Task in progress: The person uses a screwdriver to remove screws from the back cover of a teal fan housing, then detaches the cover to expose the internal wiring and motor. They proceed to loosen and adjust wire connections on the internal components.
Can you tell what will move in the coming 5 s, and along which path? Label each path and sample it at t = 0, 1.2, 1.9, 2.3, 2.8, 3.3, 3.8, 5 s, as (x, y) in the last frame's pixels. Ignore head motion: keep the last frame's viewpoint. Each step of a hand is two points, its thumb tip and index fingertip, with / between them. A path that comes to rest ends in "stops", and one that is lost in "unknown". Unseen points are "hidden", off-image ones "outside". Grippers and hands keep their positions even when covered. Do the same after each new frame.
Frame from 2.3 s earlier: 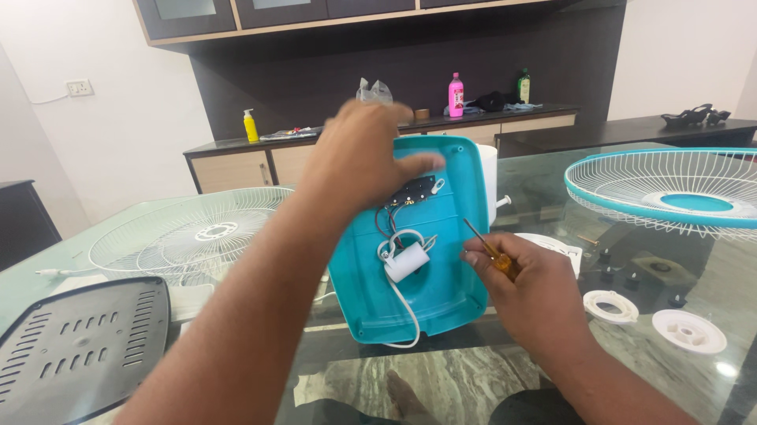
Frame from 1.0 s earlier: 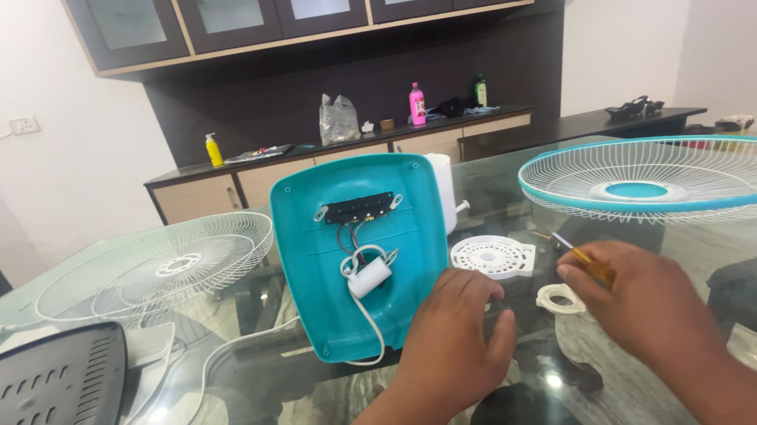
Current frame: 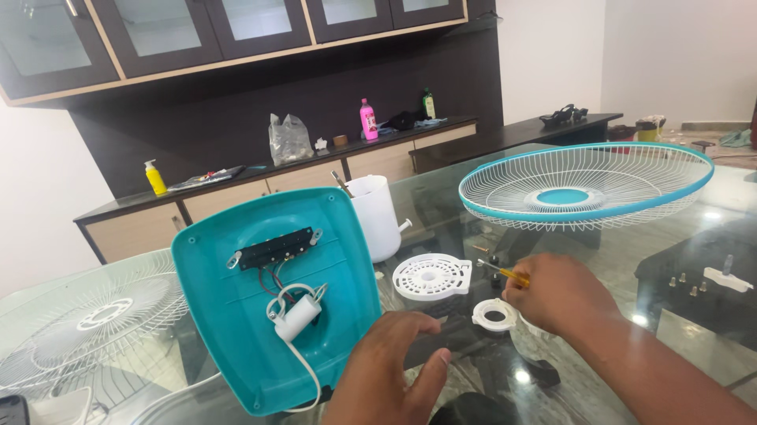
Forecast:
yellow-handled screwdriver: (509, 274) (324, 328) (309, 350) (318, 346) (300, 354) (310, 347) (309, 350) (306, 352)
teal fan housing: (282, 300) (282, 300) (297, 284) (302, 281) (298, 284) (300, 282) stops
white cylindrical capacitor: (298, 318) (298, 318) (309, 306) (314, 305) (312, 304) (316, 303) stops
left hand: (442, 360)/(431, 331) (252, 330)/(242, 316) (274, 328)/(269, 306) (283, 329)/(273, 307) (282, 330)/(274, 303) (289, 328)/(278, 307) stops
right hand: (511, 297)/(518, 293) (317, 335)/(331, 315) (294, 356)/(303, 328) (302, 353)/(316, 321) (279, 354)/(290, 335) (293, 345)/(313, 341) (292, 355)/(309, 345) (289, 356)/(298, 343)

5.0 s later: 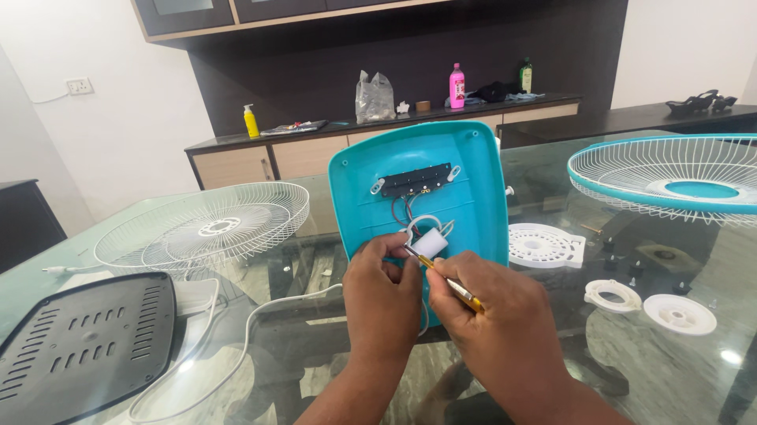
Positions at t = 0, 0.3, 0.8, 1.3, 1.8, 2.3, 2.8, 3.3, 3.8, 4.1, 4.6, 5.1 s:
yellow-handled screwdriver: (448, 282) (450, 277) (453, 280) (453, 278) (453, 280) (455, 267) (445, 261) (439, 267) (446, 253) (445, 253) (442, 256) (418, 251)
white cylindrical capacitor: (429, 244) (433, 245) (429, 248) (424, 248) (427, 249) (427, 245) (419, 248) (421, 248) (413, 252) stops
left hand: (413, 263)/(404, 241) (418, 265)/(406, 240) (433, 271)/(392, 249) (420, 257)/(396, 255) (425, 263)/(406, 253) (424, 258)/(404, 254) (424, 257)/(403, 253) (419, 259)/(400, 251) stops
right hand: (431, 283)/(441, 273) (435, 279)/(452, 271) (434, 282)/(448, 272) (437, 279)/(446, 263) (439, 285)/(443, 266) (434, 260)/(448, 261) (426, 261)/(436, 250) (433, 276)/(433, 250) (420, 244)/(438, 249) (416, 248)/(429, 244) (421, 253)/(431, 250) (417, 261)/(426, 263)

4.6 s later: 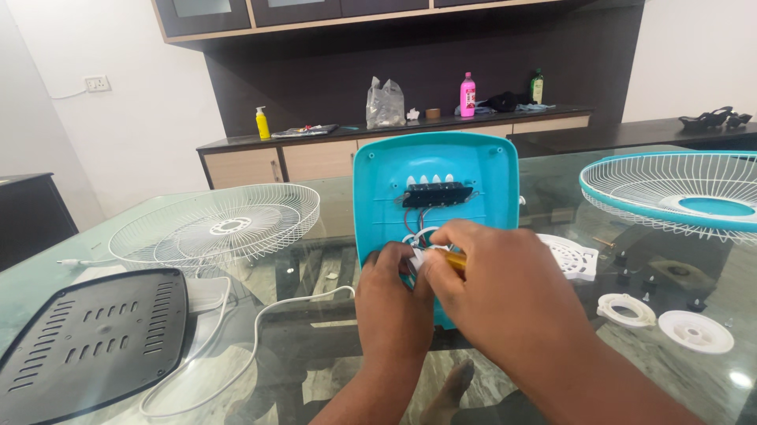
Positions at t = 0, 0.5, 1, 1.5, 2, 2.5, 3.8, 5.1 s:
yellow-handled screwdriver: (453, 260) (429, 254) (447, 229) (443, 278) (454, 280) (452, 291) (445, 273) (478, 285)
white cylindrical capacitor: (421, 256) (418, 257) (432, 251) (441, 252) (428, 253) (434, 254) (428, 259) (442, 262)
left hand: (427, 266)/(411, 257) (426, 265)/(411, 256) (429, 270)/(412, 254) (431, 272)/(413, 258) (427, 260)/(397, 248) (419, 265)/(404, 238) (411, 263)/(408, 241) (414, 255)/(398, 248)
right hand: (432, 256)/(441, 254) (428, 264)/(437, 266) (442, 286)/(428, 271) (413, 290)/(419, 269) (437, 281)/(450, 257) (436, 286)/(446, 272) (422, 273)/(446, 265) (438, 266)/(472, 293)

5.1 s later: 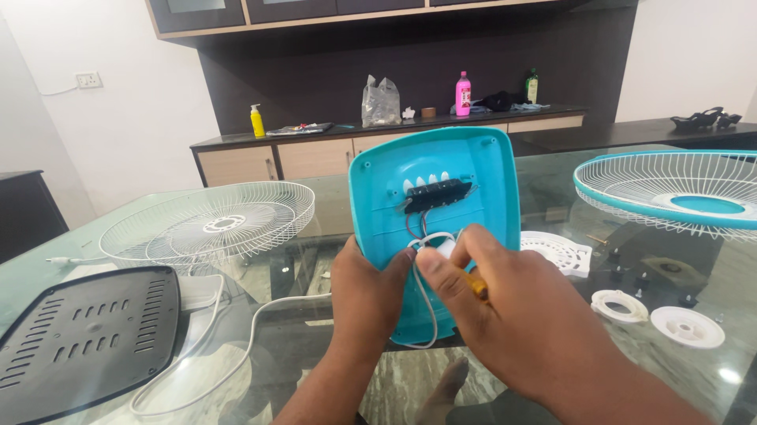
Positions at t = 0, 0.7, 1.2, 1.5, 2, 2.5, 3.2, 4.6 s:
yellow-handled screwdriver: (474, 283) (464, 267) (463, 265) (466, 266) (475, 270) (483, 277) (482, 274) (484, 283)
right hand: (435, 264)/(469, 291) (451, 270)/(454, 261) (452, 267)/(453, 260) (449, 266)/(463, 257) (456, 270)/(459, 263) (448, 262)/(465, 266) (450, 256)/(472, 268) (449, 269)/(466, 263)

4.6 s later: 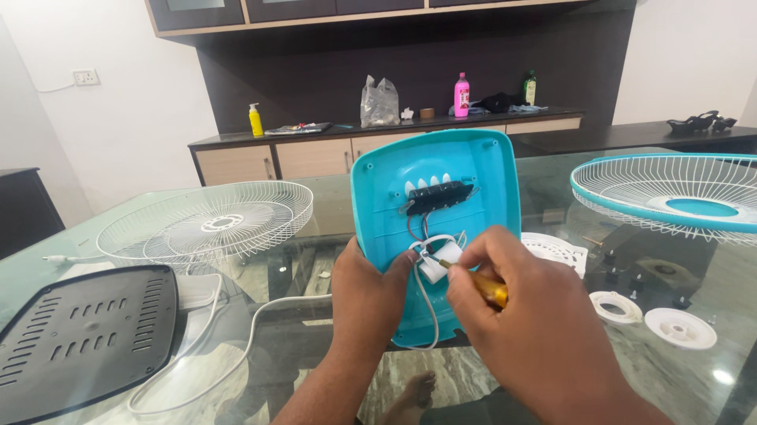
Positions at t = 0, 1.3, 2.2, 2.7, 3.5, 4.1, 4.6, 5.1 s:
yellow-handled screwdriver: (484, 284) (488, 283) (484, 287) (515, 301) (464, 268) (474, 266) (487, 267) (491, 270)
white cylindrical capacitor: (440, 262) (440, 262) (442, 257) (444, 258) (451, 255) (458, 254) (464, 260) (465, 265)
left hand: (412, 255)/(397, 245) (416, 258)/(416, 239) (420, 264)/(427, 252) (426, 259)/(430, 247) (433, 266)/(440, 264) (447, 277)/(456, 270) (454, 277)/(457, 265) (458, 290)/(467, 285)
right hand: (449, 270)/(466, 264) (459, 272)/(464, 264) (453, 277)/(457, 265) (489, 285)/(489, 269) (452, 309)/(444, 266) (458, 308)/(456, 264) (464, 288)/(464, 272) (472, 287)/(464, 294)

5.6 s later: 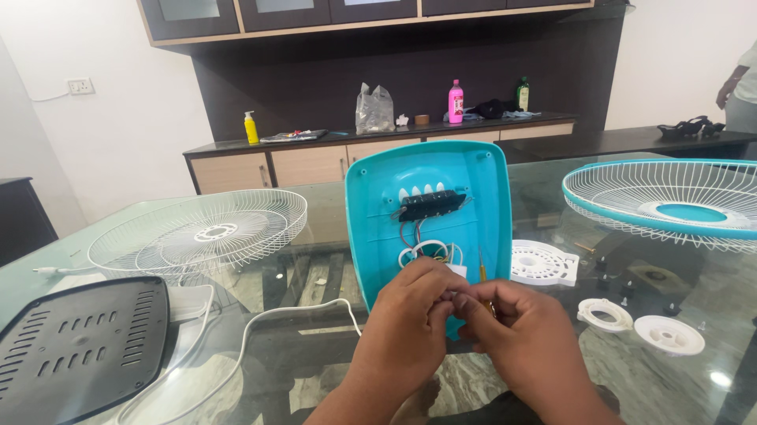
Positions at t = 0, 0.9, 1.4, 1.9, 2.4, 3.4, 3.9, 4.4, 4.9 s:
yellow-handled screwdriver: (484, 279) (485, 288) (482, 294) (489, 291) (489, 293) (487, 281) (497, 286) (584, 267) (672, 254)
left hand: (447, 303)/(465, 291) (447, 300)/(461, 292) (448, 300)/(457, 287) (453, 301)/(454, 288) (452, 295)/(456, 279) (448, 295)/(451, 270) (452, 300)/(454, 271) (467, 305)/(469, 295) (593, 323)/(591, 301)
right hand: (461, 297)/(457, 304) (456, 301)/(465, 299) (462, 299)/(469, 302) (465, 295)/(470, 302) (461, 300)/(466, 296) (457, 303)/(462, 279) (464, 304)/(473, 293) (556, 290)/(566, 282) (649, 283)/(650, 278)

